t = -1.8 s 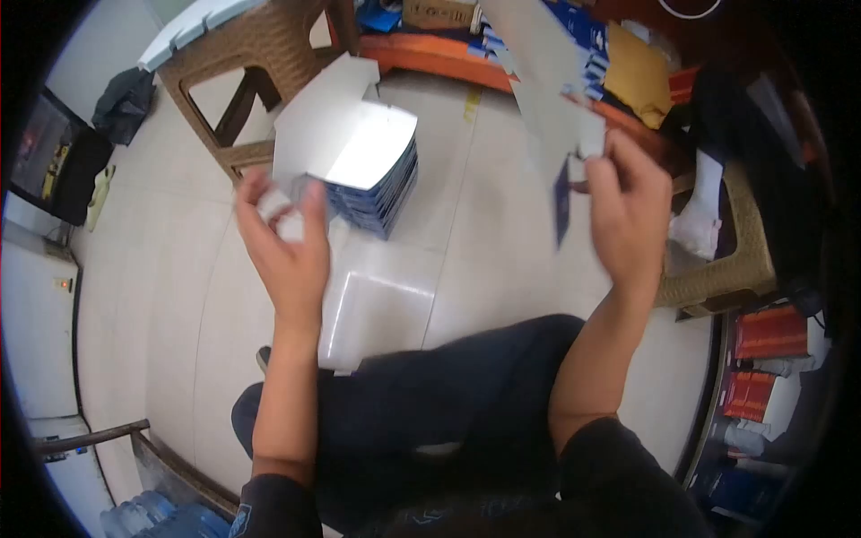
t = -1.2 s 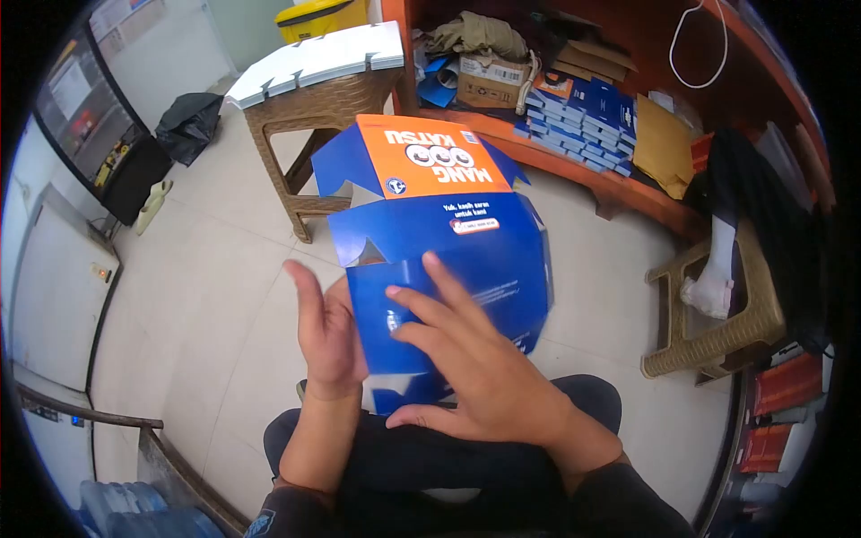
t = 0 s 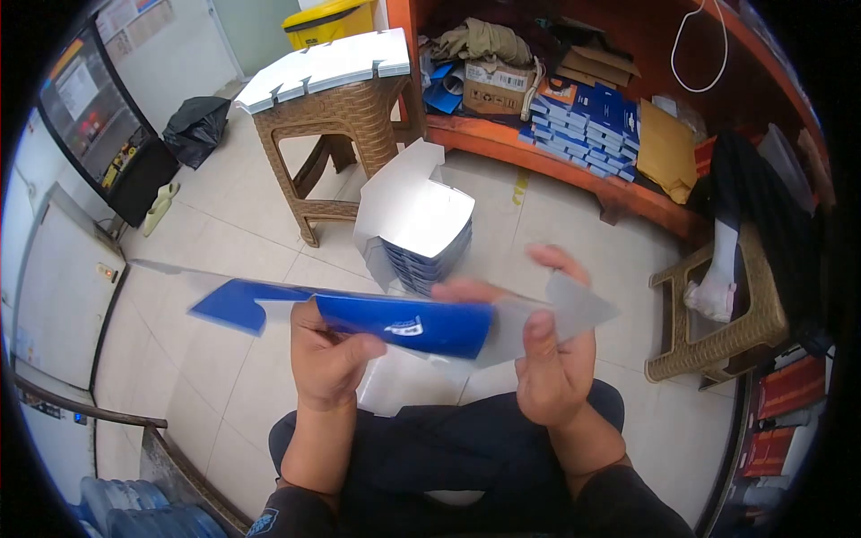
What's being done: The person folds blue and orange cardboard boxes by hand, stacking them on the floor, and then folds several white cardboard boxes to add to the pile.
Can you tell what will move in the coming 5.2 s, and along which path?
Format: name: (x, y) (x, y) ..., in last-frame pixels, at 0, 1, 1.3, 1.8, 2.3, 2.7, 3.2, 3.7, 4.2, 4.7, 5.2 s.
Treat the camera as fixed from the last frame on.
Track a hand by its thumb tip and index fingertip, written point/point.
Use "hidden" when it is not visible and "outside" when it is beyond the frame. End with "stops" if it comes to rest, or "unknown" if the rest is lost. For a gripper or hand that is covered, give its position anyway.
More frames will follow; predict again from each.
blue and orange cardboard box: (397, 320) (340, 309) (335, 319) (335, 297) (330, 338) (360, 275) (364, 282) (474, 292) (451, 298) (452, 297) (448, 307)
left hand: (371, 341)/(369, 302) (386, 343)/(335, 273) (378, 359)/(326, 284) (380, 350)/(332, 265) (383, 367)/(336, 306) (360, 333)/(383, 298) (392, 334)/(405, 312) (438, 359)/(454, 324) (413, 343)/(389, 269) (406, 348)/(397, 282) (468, 366)/(421, 262)
right hand: (525, 325)/(492, 295) (459, 373)/(431, 356) (459, 393)/(437, 378) (464, 370)/(431, 364) (454, 391)/(434, 377) (453, 350)/(430, 333) (475, 348)/(463, 301) (503, 320)/(490, 270) (466, 346)/(472, 319) (468, 365)/(478, 343) (461, 359)/(466, 295)

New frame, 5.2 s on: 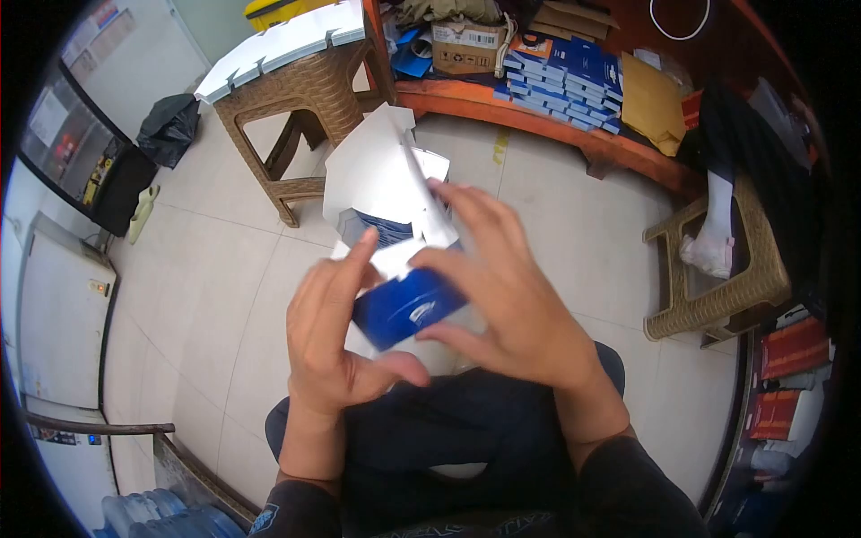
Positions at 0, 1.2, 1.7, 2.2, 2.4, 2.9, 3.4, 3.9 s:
blue and orange cardboard box: (406, 276) (448, 200) (411, 225) (391, 240) (376, 224) (368, 210) (331, 237) (336, 243)
left hand: (434, 341)/(368, 229) (323, 274)/(269, 201) (405, 325)/(313, 195) (394, 280)/(400, 259) (375, 252)/(379, 240) (363, 249)/(366, 225) (300, 267)/(290, 222) (293, 259)/(284, 215)
right hand: (432, 332)/(426, 261) (548, 232)/(554, 148) (507, 185)/(487, 166) (443, 222)/(434, 197) (420, 262)/(430, 198) (411, 294)/(398, 211) (411, 325)/(414, 267) (436, 287)/(395, 262)

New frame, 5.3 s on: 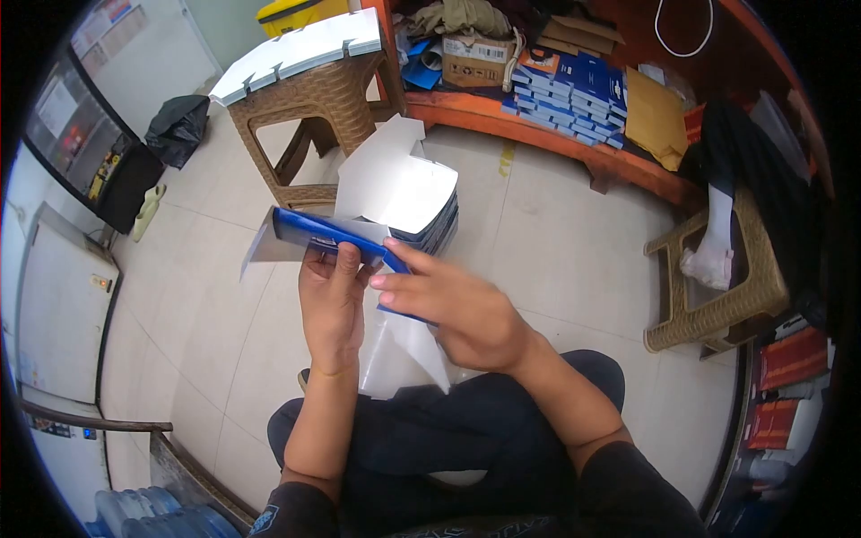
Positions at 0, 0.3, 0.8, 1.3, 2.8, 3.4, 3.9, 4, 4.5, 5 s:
blue and orange cardboard box: (352, 245) (338, 248) (334, 236) (332, 231) (317, 227) (345, 262) (348, 259) (351, 262) (354, 253) (364, 256)
left hand: (343, 243)/(342, 226) (349, 250)/(355, 240) (310, 277)/(329, 245) (293, 258)/(312, 246) (287, 247)/(320, 229) (334, 287)/(339, 259) (350, 286)/(346, 256) (353, 291)/(350, 262) (363, 288)/(372, 264) (377, 278)/(387, 269)
right hand: (433, 310)/(392, 296) (410, 341)/(366, 336) (400, 356)/(369, 342) (374, 390)/(341, 372) (395, 350)/(361, 338) (404, 333)/(391, 294) (422, 347)/(401, 300) (425, 348)/(401, 301) (408, 319)/(396, 280) (428, 294)/(415, 251)

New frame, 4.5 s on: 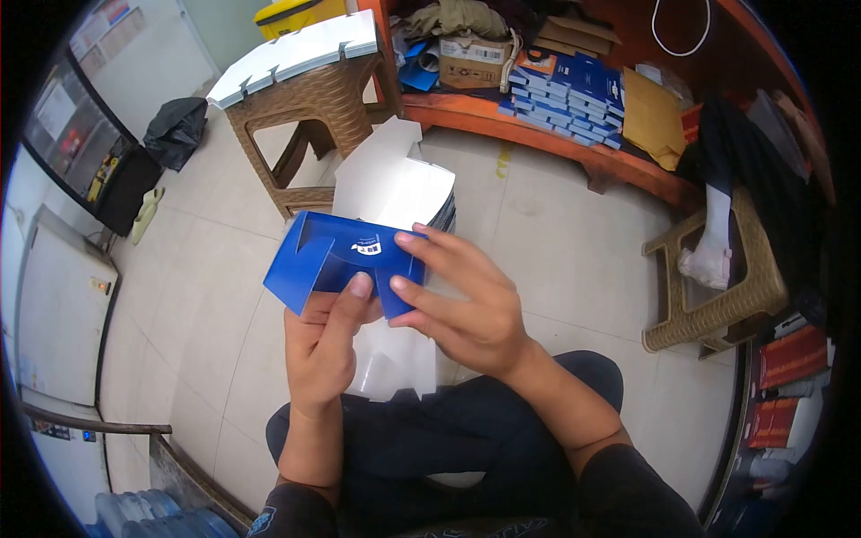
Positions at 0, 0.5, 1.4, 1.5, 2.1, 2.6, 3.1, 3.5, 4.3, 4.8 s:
blue and orange cardboard box: (350, 256) (360, 258) (418, 316) (416, 279) (392, 208) (396, 197) (386, 198) (388, 198) (396, 207) (384, 208)
left hand: (359, 290)/(368, 266) (373, 280)/(382, 271) (376, 315)/(382, 306) (228, 276)/(260, 272) (373, 253)/(357, 242) (386, 264)/(357, 232) (385, 266)/(359, 230) (386, 269)/(360, 227) (384, 276)/(346, 213) (378, 273)/(346, 220)
right hand: (404, 321)/(391, 282) (423, 296)/(411, 253) (476, 306)/(477, 291) (484, 287)/(491, 273) (425, 301)/(434, 286) (426, 286)/(438, 284) (434, 271)/(446, 271) (430, 273)/(443, 276) (425, 277)/(434, 272) (414, 290)/(424, 286)

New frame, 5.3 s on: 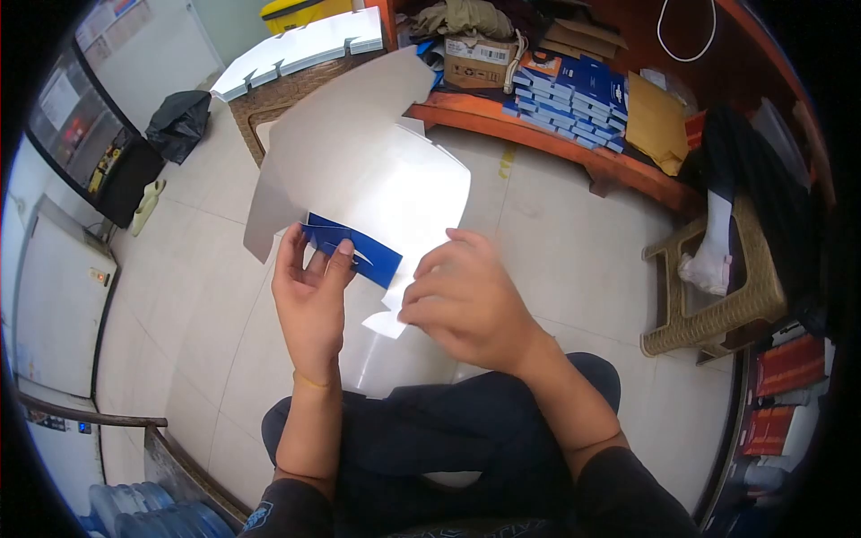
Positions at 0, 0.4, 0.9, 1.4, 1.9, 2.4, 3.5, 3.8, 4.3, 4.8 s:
blue and orange cardboard box: (374, 188) (404, 203) (398, 212) (413, 219) (420, 207) (462, 164) (455, 187) (448, 191) (408, 237) (415, 233)
stack of nested folded boxes: (414, 191) (414, 191) (414, 191) (414, 191) (414, 191) (414, 191) (398, 249) (395, 255) (405, 288) (419, 288)
left hand: (346, 244)/(312, 222) (376, 264)/(348, 217) (382, 270)/(359, 211) (380, 251)/(361, 229) (453, 287)/(387, 236) (419, 261)/(386, 209) (435, 279)/(439, 273) (436, 285)/(443, 276) (440, 290)/(446, 284) (449, 289)/(449, 287)
right hand: (422, 314)/(418, 314) (426, 275)/(434, 272) (429, 271)/(431, 264) (431, 264)/(434, 230) (501, 196)/(502, 183) (517, 189)/(494, 189) (504, 199)/(483, 216) (494, 206)/(475, 222) (448, 259)/(446, 233) (459, 277)/(458, 256)

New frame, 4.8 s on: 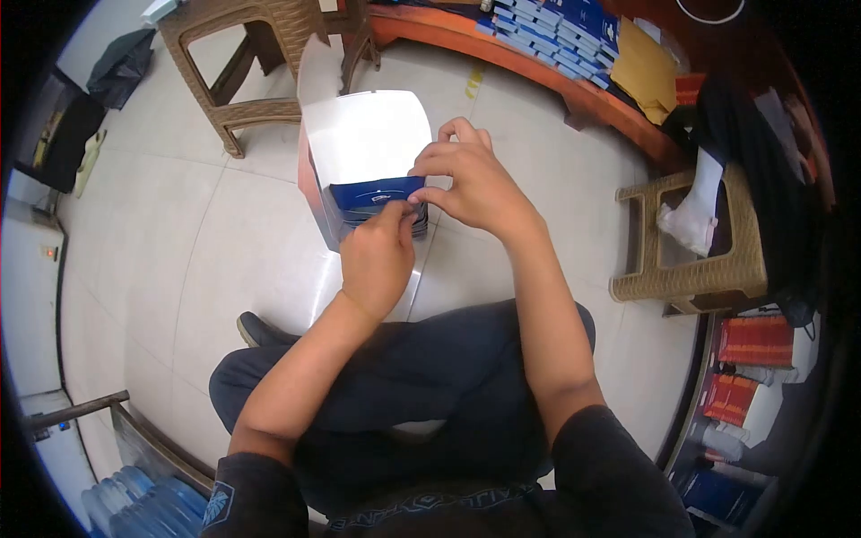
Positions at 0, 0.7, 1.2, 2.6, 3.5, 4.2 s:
blue and orange cardboard box: (366, 148) (370, 153) (390, 148) (375, 145) (340, 187) (357, 168)
stack of nested folded boxes: (370, 215) (377, 217) (393, 217) (365, 207) (363, 248) (381, 246)
left hand: (408, 216)/(408, 214) (411, 215)/(409, 211) (348, 176)/(310, 147) (332, 192)/(334, 172) (253, 185)/(252, 156) (406, 197)/(390, 198)
right hand: (420, 202)/(419, 177) (423, 195)/(427, 177) (427, 202)/(432, 185) (367, 205)/(376, 203) (410, 182)/(429, 186) (417, 192)/(419, 200)

